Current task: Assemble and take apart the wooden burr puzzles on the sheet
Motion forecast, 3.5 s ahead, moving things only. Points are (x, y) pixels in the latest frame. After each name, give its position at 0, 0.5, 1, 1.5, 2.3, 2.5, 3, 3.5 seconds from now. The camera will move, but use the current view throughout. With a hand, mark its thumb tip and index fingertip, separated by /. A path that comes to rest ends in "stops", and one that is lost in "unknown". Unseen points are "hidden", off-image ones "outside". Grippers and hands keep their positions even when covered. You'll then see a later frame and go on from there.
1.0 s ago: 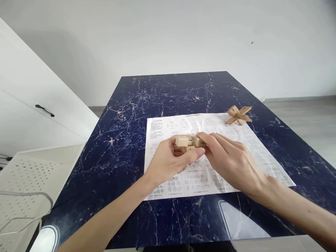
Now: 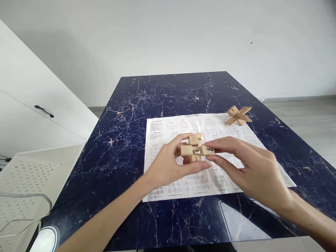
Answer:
pale wooden block burr puzzle: (195, 149) (196, 152) (196, 152) (197, 152) (200, 152) stops
left hand: (213, 167)/(202, 140) (204, 155)/(205, 140) (195, 147)/(203, 136) (195, 146)/(203, 136) (208, 164)/(206, 139) (215, 175)/(205, 138) (214, 179)/(209, 138) (215, 179)/(209, 138)
right hand: (210, 155)/(206, 146) (210, 157)/(205, 153) (213, 157)/(209, 152) (210, 159)/(207, 152) (213, 155)/(210, 151) (213, 158)/(211, 152) (215, 150)/(211, 153) (215, 146)/(213, 156)

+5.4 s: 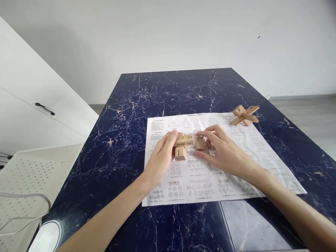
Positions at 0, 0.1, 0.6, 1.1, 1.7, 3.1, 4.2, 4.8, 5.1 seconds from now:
pale wooden block burr puzzle: (182, 145) (182, 144) (181, 145) (185, 146) (189, 150) (191, 144) (184, 139) stops
notched wooden piece marked 2: (201, 143) (200, 143) (200, 142) (204, 147) (200, 156) (208, 145) (203, 138) (205, 142) (209, 142)
left hand: (178, 130)/(185, 144) (181, 131)/(184, 144) (183, 132)/(187, 141) (182, 132)/(191, 141) (191, 139)/(194, 143) (207, 161)/(195, 133) (203, 153)/(187, 127) stops
right hand: (194, 151)/(196, 136) (196, 150)/(197, 135) (196, 151)/(197, 136) (207, 144)/(193, 140) (199, 144)/(202, 163) (212, 141)/(202, 135) (205, 141)/(202, 150) (202, 145)/(201, 148) (212, 134)/(201, 126)

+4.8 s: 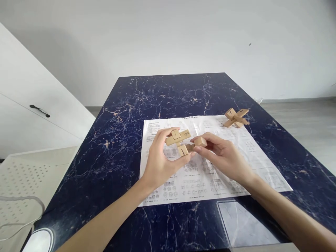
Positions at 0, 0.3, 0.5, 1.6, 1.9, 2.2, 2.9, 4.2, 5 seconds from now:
pale wooden block burr puzzle: (178, 141) (178, 140) (183, 145) (192, 155) (191, 154) (191, 151) (190, 149) (194, 158) (195, 147)
notched wooden piece marked 2: (197, 143) (201, 144) (196, 145) (197, 157) (195, 156) (196, 153) (195, 151) (202, 157) (198, 149)
left hand: (194, 154)/(181, 131) (194, 153)/(180, 130) (198, 159)/(185, 134) (199, 165)/(196, 145) (198, 163)/(193, 145) (192, 157)/(190, 143) (190, 157)/(190, 140) (205, 187)/(204, 150) (197, 178)/(187, 127)
right hand: (195, 147)/(195, 149) (204, 136)/(195, 129) (200, 138)/(193, 136) (193, 157)/(181, 155) (192, 154)/(179, 157) (183, 160)/(181, 162) (184, 156)/(186, 163) (199, 156)/(198, 171) (203, 144)/(211, 164)

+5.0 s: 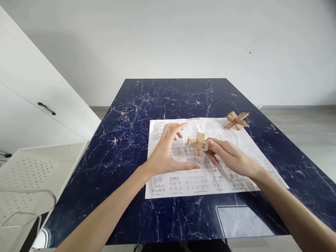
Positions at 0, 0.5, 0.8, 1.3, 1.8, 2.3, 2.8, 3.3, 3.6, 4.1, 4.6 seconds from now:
pale wooden block burr puzzle: (199, 144) (247, 138) (243, 137) stops
left hand: (202, 171)/(193, 125) (188, 145)/(189, 138) (181, 142)/(182, 140) (163, 131)/(164, 136) (165, 132)/(165, 138) (166, 136)/(166, 142) (167, 137)/(167, 144) (165, 131)/(161, 135) stops
right hand: (207, 141)/(213, 160) (254, 141)/(259, 151) (247, 147)/(250, 149) (196, 132)/(198, 138) (195, 134)/(196, 139) (194, 135)/(195, 139) (193, 135)/(194, 141) (192, 136)/(194, 142) (191, 137)/(194, 143) stops

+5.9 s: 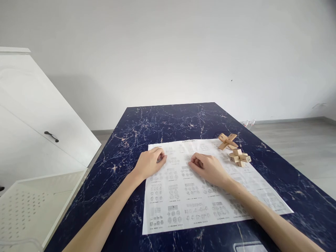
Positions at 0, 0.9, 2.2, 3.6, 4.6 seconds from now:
darker wooden flat cross puzzle: (227, 141) (227, 141) (227, 140) hidden (214, 140)
right hand: (192, 163)/(194, 167) (199, 153)/(199, 157) (204, 146)/(208, 136) unknown

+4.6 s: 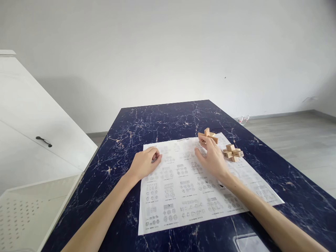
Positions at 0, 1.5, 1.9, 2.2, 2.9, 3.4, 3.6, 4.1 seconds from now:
darker wooden flat cross puzzle: (208, 137) (176, 169) (176, 166) (173, 161) (174, 160) (175, 161) (173, 160) (171, 162)
left hand: (160, 156)/(157, 159) (188, 191)/(184, 157) (185, 185)/(181, 156) (181, 176)/(176, 152) (181, 175)/(176, 150) (182, 178)/(178, 152) (180, 173)/(176, 150) (178, 168)/(173, 149)
right hand: (196, 148)/(197, 137) (189, 161)/(190, 169) (190, 159)/(191, 165) (194, 153)/(195, 162) (179, 171)/(176, 168) (178, 173)/(177, 171) (178, 175)/(176, 172) (177, 178)/(177, 175)

